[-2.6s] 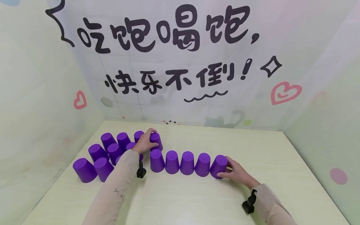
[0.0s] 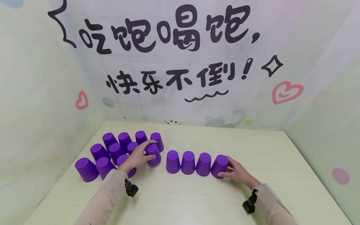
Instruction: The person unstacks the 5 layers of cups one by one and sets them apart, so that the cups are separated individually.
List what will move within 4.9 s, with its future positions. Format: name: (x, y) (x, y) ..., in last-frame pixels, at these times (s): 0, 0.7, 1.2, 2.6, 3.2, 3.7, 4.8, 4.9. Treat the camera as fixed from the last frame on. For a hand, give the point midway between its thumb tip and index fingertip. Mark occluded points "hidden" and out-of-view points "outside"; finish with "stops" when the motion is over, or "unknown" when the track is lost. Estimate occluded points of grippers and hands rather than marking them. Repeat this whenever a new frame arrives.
purple plastic cup: (173, 162) (173, 162) (173, 162) (173, 162) (168, 159) (153, 162) (144, 169) (144, 170)
left hand: (156, 149) (153, 150) (153, 150) (176, 157) (171, 154) (156, 157) (146, 164) (145, 165)

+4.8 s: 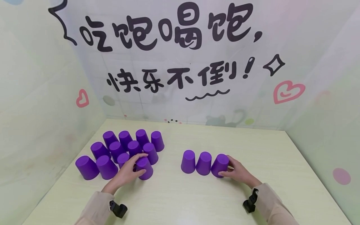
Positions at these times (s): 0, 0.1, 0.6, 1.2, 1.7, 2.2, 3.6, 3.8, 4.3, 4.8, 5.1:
purple plastic cup: (188, 161) (188, 161) (188, 161) (188, 161) (188, 161) (188, 161) (174, 143) (174, 144) stops
left hand: (147, 163) (146, 163) (146, 160) (168, 146) (192, 154) (192, 157) (176, 138) (176, 139) stops

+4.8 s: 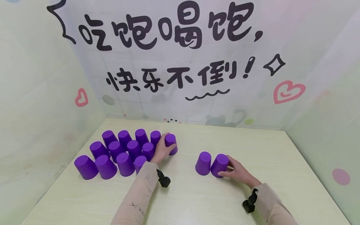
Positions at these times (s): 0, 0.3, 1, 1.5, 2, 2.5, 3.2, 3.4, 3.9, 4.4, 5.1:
purple plastic cup: (204, 163) (204, 163) (204, 163) (204, 163) (204, 164) (204, 165) (186, 155) (178, 154) (169, 154) stops
left hand: (172, 139) (173, 138) (193, 135) (211, 157) (210, 160) (210, 160) (191, 149) (182, 148) (172, 148) (170, 150) (170, 151)

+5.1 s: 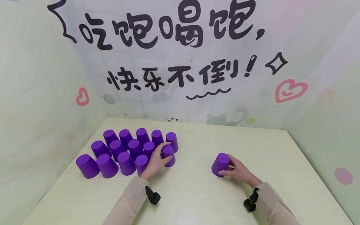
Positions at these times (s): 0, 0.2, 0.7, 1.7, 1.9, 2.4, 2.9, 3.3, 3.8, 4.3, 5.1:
purple plastic cup: (220, 165) (220, 165) (220, 165) (220, 165) (220, 165) (216, 163) (192, 163) (174, 168) (164, 171) (163, 172) (160, 171)

